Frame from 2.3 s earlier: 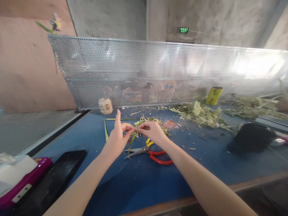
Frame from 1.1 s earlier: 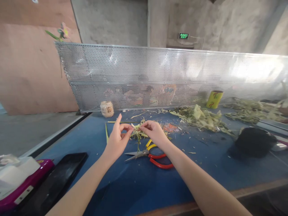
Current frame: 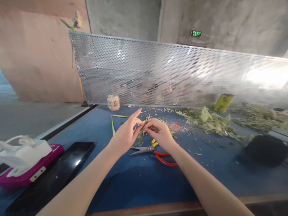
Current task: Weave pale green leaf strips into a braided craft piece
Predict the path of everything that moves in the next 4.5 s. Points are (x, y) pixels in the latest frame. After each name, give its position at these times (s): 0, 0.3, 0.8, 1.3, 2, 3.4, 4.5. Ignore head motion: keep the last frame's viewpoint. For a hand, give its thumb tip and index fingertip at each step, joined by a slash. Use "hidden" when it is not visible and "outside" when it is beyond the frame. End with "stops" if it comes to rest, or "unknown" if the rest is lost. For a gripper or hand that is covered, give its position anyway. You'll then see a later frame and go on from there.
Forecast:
left hand: (140, 127)/(143, 111) (140, 127)/(139, 112) (142, 124)/(135, 112) (146, 130)/(140, 116) (146, 129)/(137, 114) (146, 127)/(138, 116) (144, 132)/(138, 115)
right hand: (145, 130)/(144, 131) (145, 128)/(145, 128) (144, 127)/(145, 127) (144, 127)/(147, 128) (146, 126)/(147, 127) (147, 126)/(148, 116) (147, 130)/(144, 126)

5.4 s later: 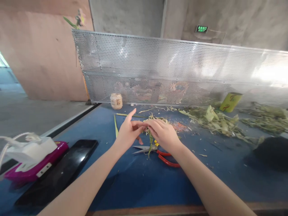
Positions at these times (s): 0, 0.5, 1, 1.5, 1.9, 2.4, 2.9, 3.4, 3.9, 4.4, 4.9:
braided pale green leaf strip: (150, 137) (147, 135) (147, 132) (145, 135) (145, 132) stops
left hand: (147, 127)/(135, 108) (148, 128)/(135, 109) (144, 128)/(138, 112) (141, 129)/(138, 115) (142, 129)/(139, 114) (145, 128)/(141, 113) (146, 127)/(142, 114) (147, 128)/(142, 114) (144, 131)/(143, 119) (142, 129)/(141, 121) (145, 127)/(143, 122)
right hand: (151, 127)/(144, 125) (151, 128)/(144, 125) (151, 128)/(146, 122) (146, 134)/(147, 129) (151, 125)/(149, 126) (147, 133)/(148, 136) (146, 132)/(146, 137) (150, 133)/(148, 136) (152, 133)/(154, 137) (152, 133)/(154, 136) (147, 134)/(149, 138)

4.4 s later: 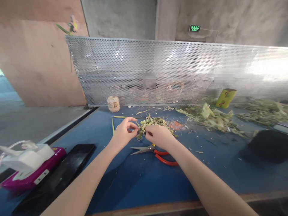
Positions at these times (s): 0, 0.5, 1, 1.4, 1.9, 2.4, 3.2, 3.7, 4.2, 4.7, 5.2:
braided pale green leaf strip: (141, 132) (140, 133) (141, 134) (142, 133) (142, 133) (143, 134) (144, 135) (143, 137) (144, 137) (146, 139) (147, 137)
left hand: (138, 130)/(137, 122) (141, 128)/(139, 123) (144, 130)/(141, 124) (142, 129)/(139, 123) (144, 131)/(141, 125) (142, 129)/(137, 124) (143, 131)/(135, 115) (141, 133)/(138, 120) (142, 132)/(137, 116) (141, 134)/(140, 116) (141, 135)/(143, 114)
right hand: (149, 134)/(150, 137) (144, 135)/(146, 139) (144, 135)/(139, 132) (145, 134)/(138, 134) (143, 135)/(140, 137) (143, 134)/(143, 137) (143, 133)/(143, 135) (142, 134)/(141, 137) (144, 131)/(144, 131) (144, 136)/(144, 131) (146, 133)/(147, 128)

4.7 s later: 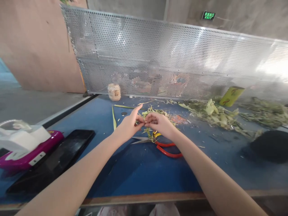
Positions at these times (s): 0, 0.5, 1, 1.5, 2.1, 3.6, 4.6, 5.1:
braided pale green leaf strip: (148, 129) (149, 128) (149, 128) (148, 127) (150, 129) (146, 124) (146, 121) (148, 121)
left hand: (143, 124)/(142, 105) (143, 124)/(147, 103) (144, 124)/(148, 104) (144, 122)/(146, 111) (145, 123)/(152, 113) (144, 114)/(132, 104) (145, 116)/(127, 99) (146, 118)/(134, 97)
right hand: (146, 126)/(146, 121) (148, 124)/(150, 118) (149, 123)/(148, 121) (148, 123)/(147, 122) (148, 124)/(147, 123) (149, 114)/(149, 114) (147, 115)/(147, 116) (148, 114)/(150, 115)

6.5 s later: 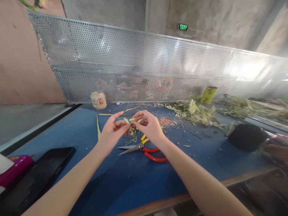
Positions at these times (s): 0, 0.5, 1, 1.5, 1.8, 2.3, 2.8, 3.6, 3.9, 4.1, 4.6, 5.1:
left hand: (132, 125)/(125, 112) (123, 117)/(125, 113) (131, 126)/(123, 111) (130, 124)/(121, 109) (128, 123)/(119, 108) (126, 125)/(122, 109) (127, 128)/(132, 119) (126, 130)/(126, 117) (132, 131)/(127, 116) (134, 132)/(129, 117) (129, 124)/(121, 111) (126, 121)/(121, 113)
right hand: (134, 123)/(134, 118) (136, 123)/(133, 121) (135, 124)/(128, 121) (135, 124)/(127, 122) (136, 124)/(128, 121) (138, 123)/(133, 116) (143, 125)/(135, 117) (137, 127)/(133, 120) (135, 126)/(134, 119) (133, 125)/(133, 117) (131, 130)/(126, 124) (136, 127)/(132, 124)

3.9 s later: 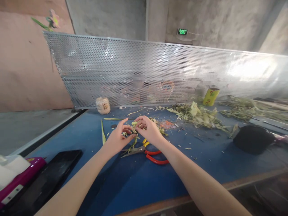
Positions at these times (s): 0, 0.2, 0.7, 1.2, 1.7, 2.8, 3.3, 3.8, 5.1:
braided pale green leaf strip: (135, 132) (133, 131) (131, 128) (132, 128) (132, 128) (125, 129) (123, 129) (123, 129) (126, 130)
scissors with red and yellow handles: (144, 149) (144, 149) (144, 149) (144, 149) (144, 149) (144, 150) (145, 148) (155, 143) (140, 145)
left hand: (135, 135)/(129, 119) (136, 135)/(131, 121) (131, 128)/(124, 115) (129, 124)/(124, 117) (129, 129)/(123, 109) (123, 128)/(125, 116) (121, 127)/(121, 114) (122, 126)/(118, 108) (125, 130)/(125, 116)
right hand: (137, 129)/(136, 123) (135, 128)/(135, 121) (133, 134)/(129, 127) (138, 130)/(134, 127) (137, 129)/(135, 127) (154, 154)/(146, 145) (155, 151)/(150, 145) (152, 151)/(158, 149) (138, 142)/(140, 157)

